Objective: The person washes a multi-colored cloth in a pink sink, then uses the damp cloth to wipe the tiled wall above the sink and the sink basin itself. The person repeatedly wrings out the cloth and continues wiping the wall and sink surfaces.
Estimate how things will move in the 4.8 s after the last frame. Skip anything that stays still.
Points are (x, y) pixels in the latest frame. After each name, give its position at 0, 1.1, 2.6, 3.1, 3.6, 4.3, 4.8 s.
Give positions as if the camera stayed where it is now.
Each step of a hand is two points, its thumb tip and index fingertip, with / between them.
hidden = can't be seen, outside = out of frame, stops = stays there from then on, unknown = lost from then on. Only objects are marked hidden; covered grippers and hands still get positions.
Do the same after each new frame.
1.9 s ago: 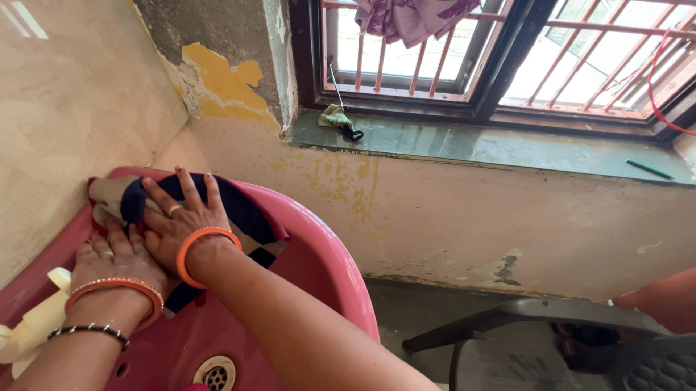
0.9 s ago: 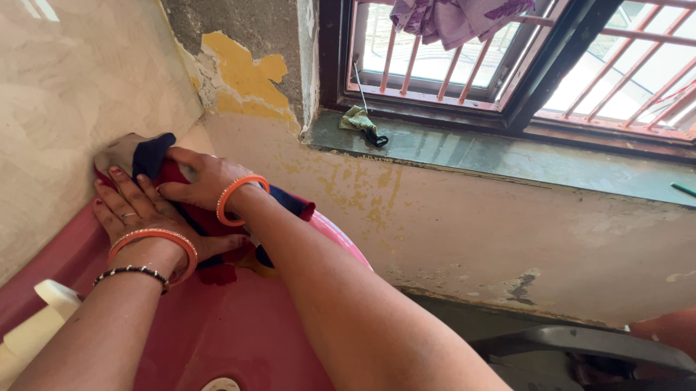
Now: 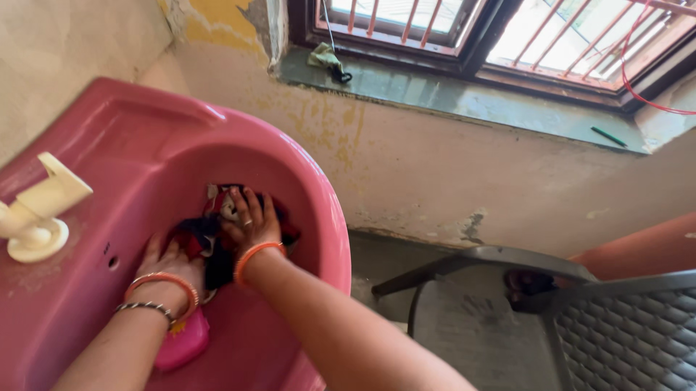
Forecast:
multi-colored cloth: (220, 239) (235, 246) (220, 363) (238, 344) outside outside (72, 287)
pink soap box: (183, 339) (185, 287) (179, 297) (180, 300) (172, 292) (55, 283) (18, 299)
left hand: (207, 285)/(198, 257) (153, 375)/(168, 265) outside/(159, 288) outside/(150, 281) outside/(123, 284) outside outside
right hand: (233, 252)/(222, 216) (199, 271)/(185, 222) (214, 382)/(189, 367) outside/(180, 382) outside outside outside/(3, 280)

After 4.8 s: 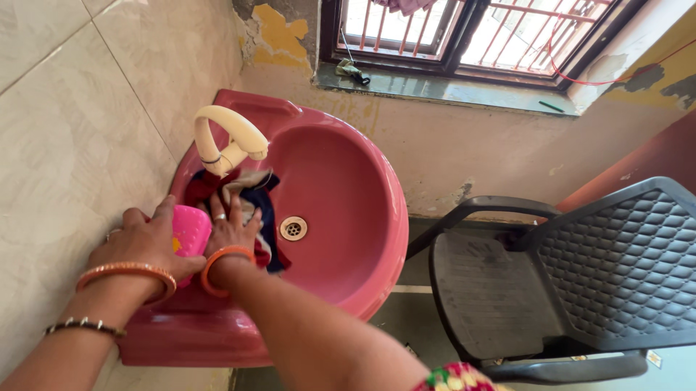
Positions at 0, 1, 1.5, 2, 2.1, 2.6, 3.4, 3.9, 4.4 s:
multi-colored cloth: (241, 209) (240, 274) (226, 289) (220, 285) (229, 283) (241, 286) (234, 239) (240, 208) (268, 225)
pink soap box: (186, 235) (179, 249) (180, 242) (181, 249) (181, 252) (186, 233) (187, 243) (186, 232) (229, 208)
left hand: (201, 265)/(165, 196) (198, 288)/(154, 224) (199, 284)/(153, 207) (201, 290)/(159, 217) (203, 295)/(159, 223) (204, 278)/(161, 203) (209, 273)/(168, 211) (213, 254)/(170, 193) (251, 221)/(224, 183)
right hand: (200, 239)/(204, 205) (214, 333)/(188, 299) (218, 333)/(178, 350) (213, 344)/(187, 349) (227, 346)/(209, 354) (223, 359)/(169, 324) (197, 277)/(200, 241) (201, 247)/(207, 209) (255, 198)/(251, 187)

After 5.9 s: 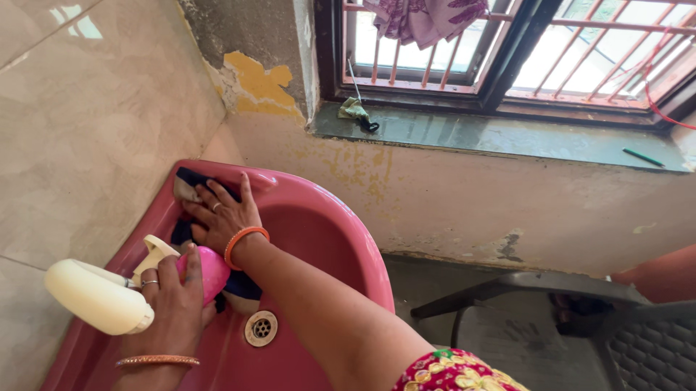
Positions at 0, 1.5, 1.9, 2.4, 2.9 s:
multi-colored cloth: (207, 226) (261, 216) (282, 226) (307, 250) (336, 279)
pink soap box: (204, 274) (182, 228) stops
left hand: (210, 310)/(191, 246) (246, 222)/(241, 195) (316, 243)/(295, 193) (335, 283)/(341, 221) (364, 319)/(386, 266)
right hand: (192, 229)/(187, 203) (248, 203)/(244, 172) (299, 212)/(310, 191) (339, 266)/(344, 230) (366, 306)/(389, 285)

